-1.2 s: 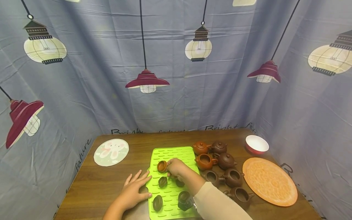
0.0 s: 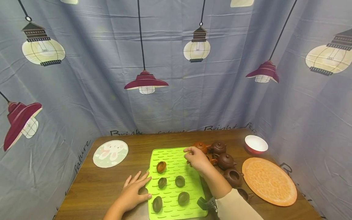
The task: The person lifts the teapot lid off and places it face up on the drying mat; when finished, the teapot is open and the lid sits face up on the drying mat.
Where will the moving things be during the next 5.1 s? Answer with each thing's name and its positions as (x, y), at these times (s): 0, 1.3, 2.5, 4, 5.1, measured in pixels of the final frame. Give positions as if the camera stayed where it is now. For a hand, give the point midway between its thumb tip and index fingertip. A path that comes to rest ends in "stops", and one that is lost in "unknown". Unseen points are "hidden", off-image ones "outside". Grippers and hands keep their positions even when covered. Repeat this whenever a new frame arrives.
dark brown teapot lid: (226, 158) (225, 158) (225, 154) (204, 151) (189, 152)
right hand: (187, 154) (231, 158) (232, 154) (205, 154) (192, 157)

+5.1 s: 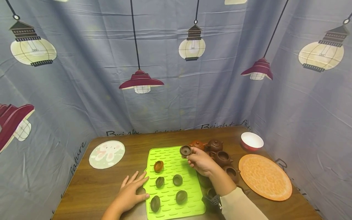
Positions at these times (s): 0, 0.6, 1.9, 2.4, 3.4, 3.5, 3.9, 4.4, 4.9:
dark brown teapot lid: (186, 151) (175, 160) (176, 164) stops
right hand: (189, 155) (179, 164) (181, 167) (183, 165) (200, 143) (200, 144) (201, 144) (201, 142) (197, 139)

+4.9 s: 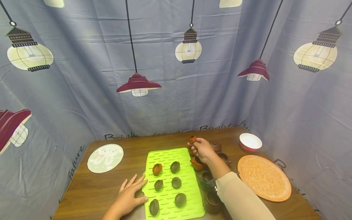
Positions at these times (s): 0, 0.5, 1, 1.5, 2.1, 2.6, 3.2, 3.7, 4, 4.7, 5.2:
small red-orange teapot lid: (193, 140) (184, 141) (173, 146) (162, 149) (158, 155) stops
right hand: (196, 141) (186, 142) (175, 148) (166, 150) (163, 156) (164, 157) (166, 155) (176, 143) (189, 140) (217, 144) (218, 145)

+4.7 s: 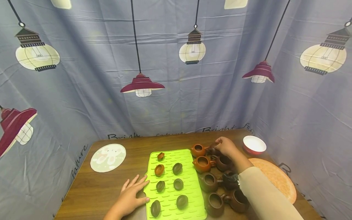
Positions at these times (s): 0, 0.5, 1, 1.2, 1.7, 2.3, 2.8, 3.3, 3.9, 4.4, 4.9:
small dark brown teapot lid: (217, 146) (216, 146) (216, 146) (217, 145) (214, 140) (202, 140) (190, 142) (183, 144) (178, 148) (176, 155) hidden
right hand: (220, 146) (221, 147) (222, 145) (223, 144) (217, 141) (205, 141) (193, 143) (187, 146) (183, 150) (182, 156) unknown

